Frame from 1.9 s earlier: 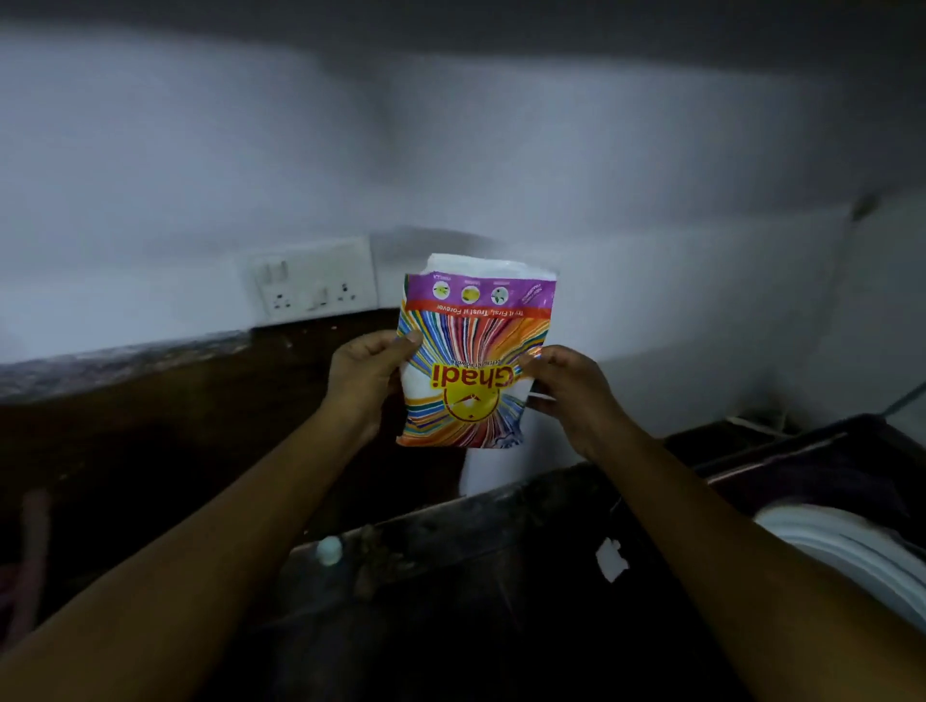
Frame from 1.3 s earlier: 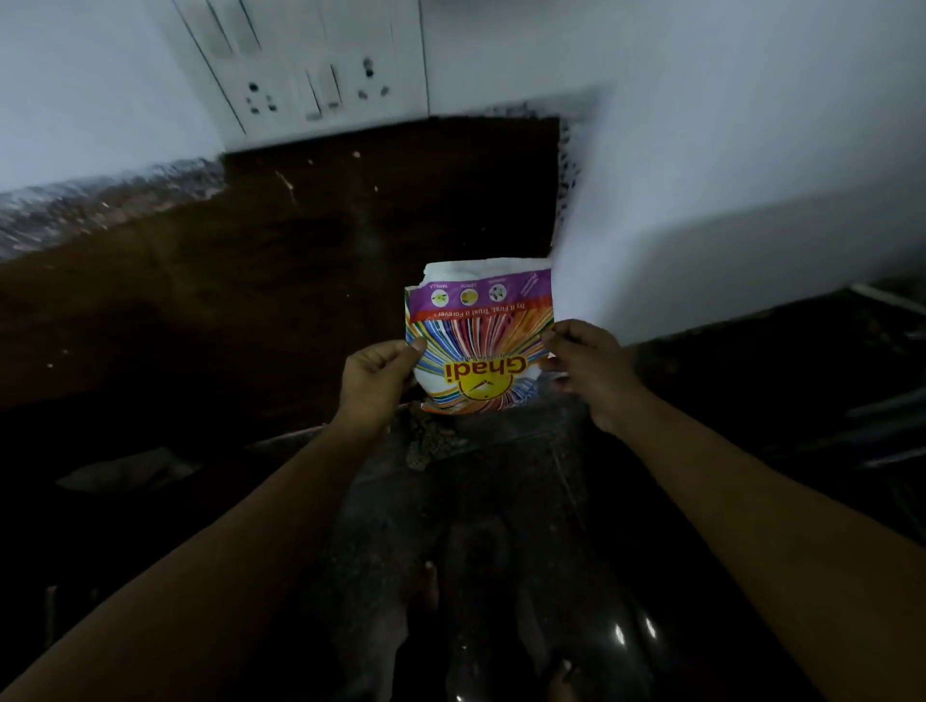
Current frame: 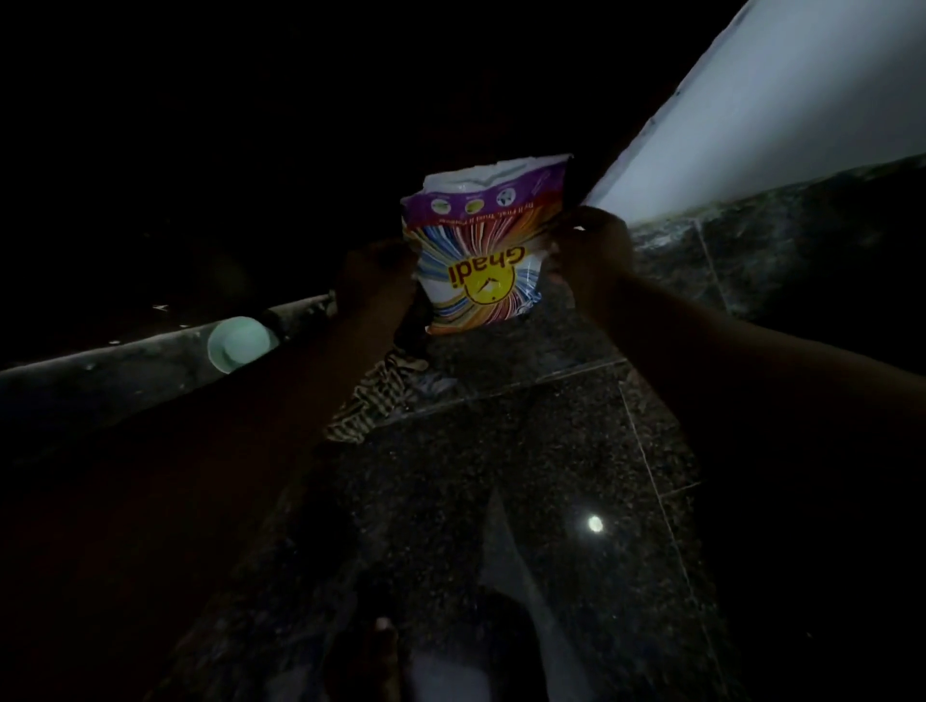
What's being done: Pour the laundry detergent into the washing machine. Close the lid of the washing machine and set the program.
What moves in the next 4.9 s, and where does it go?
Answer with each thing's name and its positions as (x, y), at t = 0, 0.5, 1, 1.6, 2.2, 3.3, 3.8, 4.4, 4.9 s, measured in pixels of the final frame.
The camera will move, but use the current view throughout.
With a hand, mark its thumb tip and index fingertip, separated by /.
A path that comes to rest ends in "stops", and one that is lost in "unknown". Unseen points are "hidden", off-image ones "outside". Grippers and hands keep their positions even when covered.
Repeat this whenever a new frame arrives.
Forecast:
colorful Ghadi detergent packet: (483, 249) (491, 257) (558, 293) stops
left hand: (414, 252)/(414, 254) (431, 290)/(430, 262) unknown
right hand: (558, 242)/(546, 233) (579, 255)/(563, 256) unknown

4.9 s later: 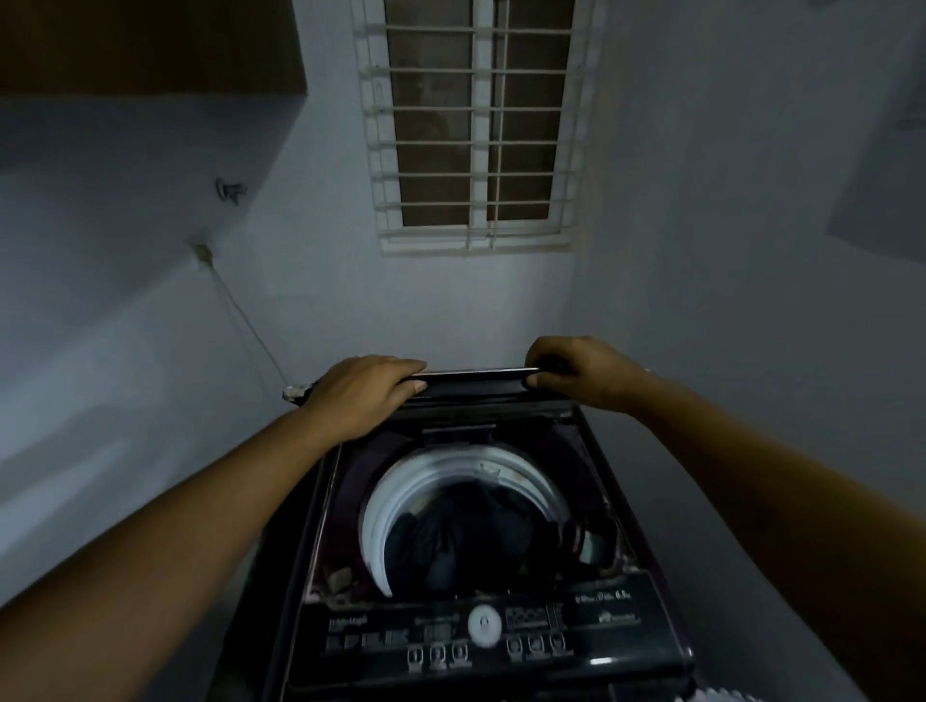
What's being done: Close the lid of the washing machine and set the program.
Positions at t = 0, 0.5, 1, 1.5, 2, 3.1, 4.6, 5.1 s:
glass-topped washing machine lid: (466, 388) (470, 467) (471, 487) stops
left hand: (419, 382)/(423, 361) (435, 546)/(431, 486) (429, 590)/(439, 519) (436, 583)/(435, 534) (414, 644)/(399, 569) (414, 648)/(383, 581) (419, 650)/(385, 578) (424, 653)/(386, 582)
right hand: (530, 381)/(533, 375) (542, 538)/(528, 481) (545, 585)/(523, 514) (525, 573)/(523, 524) (551, 613)/(551, 553) (576, 623)/(568, 568) stops

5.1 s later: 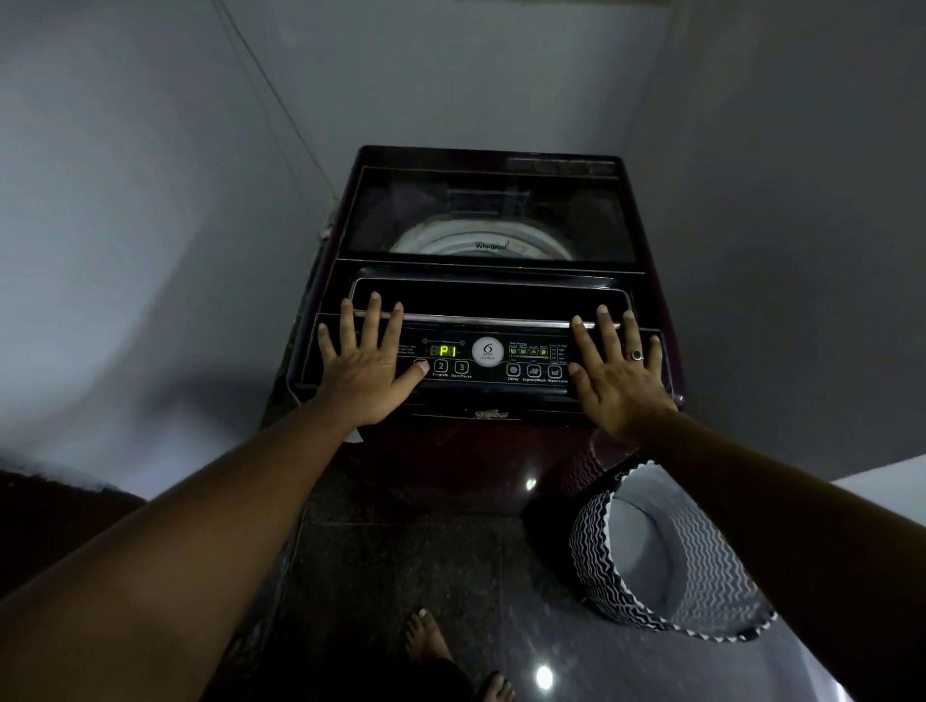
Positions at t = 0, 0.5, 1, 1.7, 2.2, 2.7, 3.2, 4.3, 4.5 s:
left hand: (428, 365)/(397, 307) (440, 367)/(396, 307) (442, 364)/(397, 307) (442, 363)/(397, 306) (442, 363)/(396, 305) (442, 362)/(396, 306) (444, 365)/(395, 305) (463, 361)/(396, 308) (463, 359)/(396, 308)

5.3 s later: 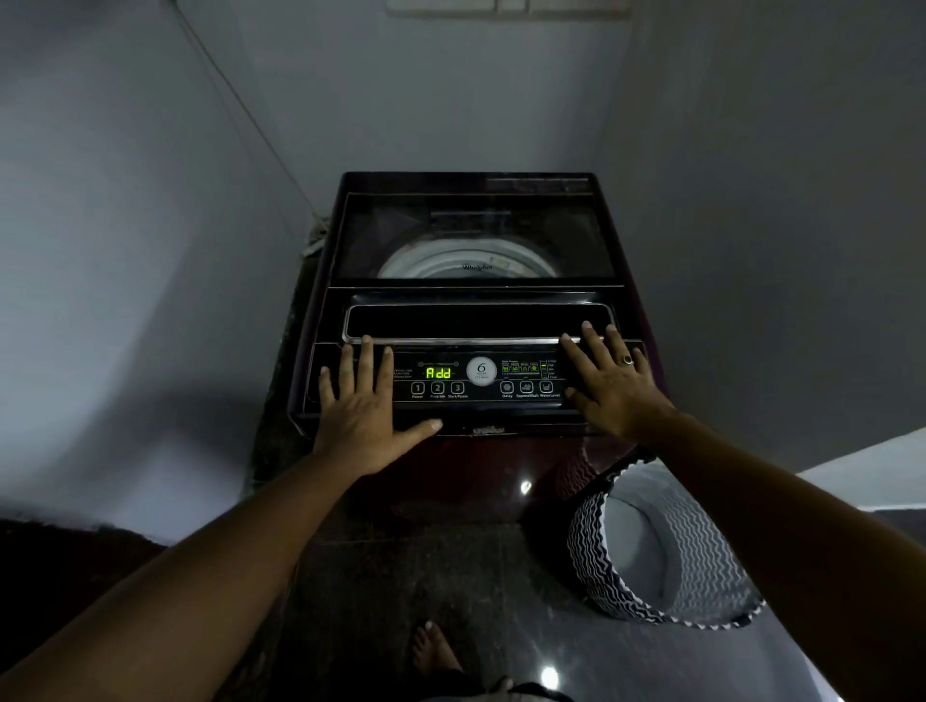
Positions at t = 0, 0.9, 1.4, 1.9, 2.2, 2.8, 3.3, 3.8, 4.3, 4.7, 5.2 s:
left hand: (440, 421)/(384, 349) (429, 444)/(383, 356) (427, 468)/(382, 372) (426, 483)/(383, 381) stops
right hand: (565, 389)/(569, 333) (574, 410)/(581, 353) (579, 433)/(585, 365) (581, 448)/(585, 371) (578, 454)/(586, 371) (581, 457)/(585, 371) stops

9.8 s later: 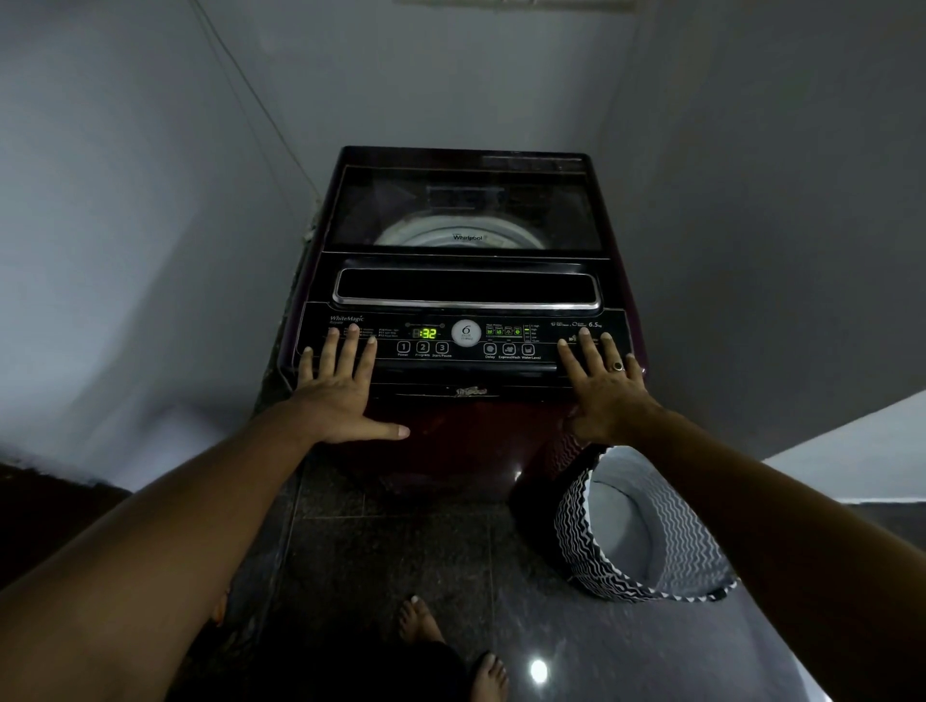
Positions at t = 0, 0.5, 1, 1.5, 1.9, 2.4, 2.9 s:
right hand: (557, 424)/(565, 337) (558, 423)/(565, 337) (559, 423)/(565, 336) (560, 417)/(565, 336) (569, 424)/(565, 357) (572, 435)/(567, 362) (577, 438)/(566, 363)

